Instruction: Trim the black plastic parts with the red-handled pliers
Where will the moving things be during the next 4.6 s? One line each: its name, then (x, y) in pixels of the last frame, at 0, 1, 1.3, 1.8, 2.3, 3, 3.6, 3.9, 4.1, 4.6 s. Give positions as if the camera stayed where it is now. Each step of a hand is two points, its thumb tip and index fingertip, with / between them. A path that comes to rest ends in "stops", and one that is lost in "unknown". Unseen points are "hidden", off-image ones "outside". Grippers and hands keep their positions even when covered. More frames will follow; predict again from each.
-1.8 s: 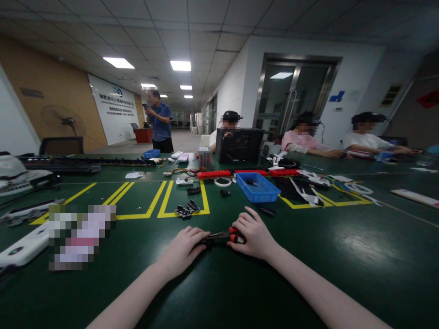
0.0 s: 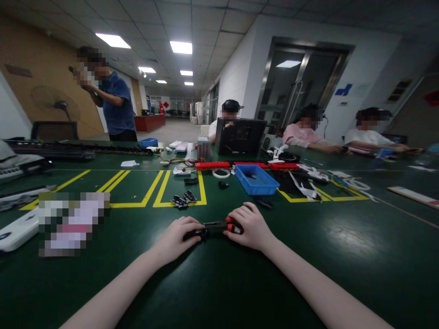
red-handled pliers: (228, 225) (233, 215) (233, 215) (232, 217) (231, 218) (230, 220) (229, 226) stops
right hand: (225, 231)/(229, 219) (229, 220)/(231, 211) (229, 222)/(231, 212) (228, 224)/(230, 214) (226, 225)/(229, 216) (227, 227)/(230, 216) (226, 234)/(229, 222) stops

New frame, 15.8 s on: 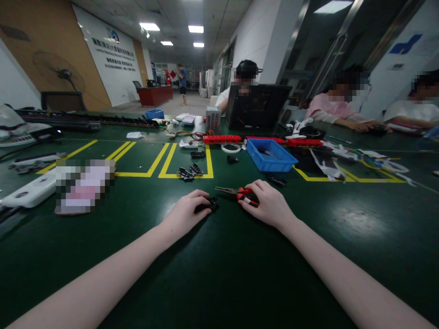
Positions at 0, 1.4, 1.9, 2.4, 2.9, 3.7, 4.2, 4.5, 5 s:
red-handled pliers: (241, 194) (240, 204) stops
right hand: (241, 200)/(245, 192) (242, 212)/(243, 198) stops

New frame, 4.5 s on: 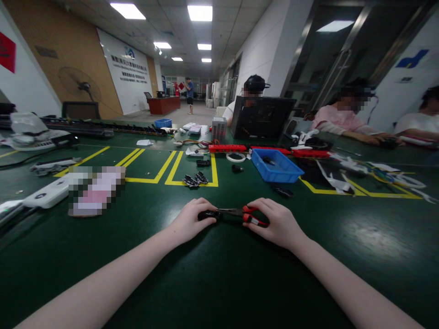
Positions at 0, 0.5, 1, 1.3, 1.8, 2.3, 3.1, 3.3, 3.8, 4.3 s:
left hand: (215, 218)/(220, 212) (207, 213)/(218, 210) (217, 223)/(218, 214) (217, 223)/(219, 216) (220, 229)/(218, 221) (220, 230)/(218, 222) (219, 228)/(225, 217) (218, 228)/(222, 218) (219, 230)/(219, 221) (220, 231)/(219, 221)

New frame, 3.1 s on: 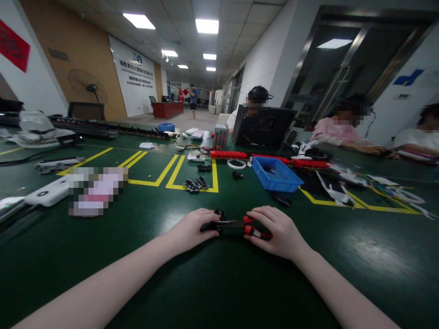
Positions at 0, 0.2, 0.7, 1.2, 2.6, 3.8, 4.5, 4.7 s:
left hand: (217, 235)/(224, 224) (217, 235)/(222, 225) (218, 237)/(218, 228) (219, 238)/(219, 228) (219, 240)/(220, 230) (219, 243)/(218, 232) (217, 231)/(224, 223) (217, 230)/(225, 221)

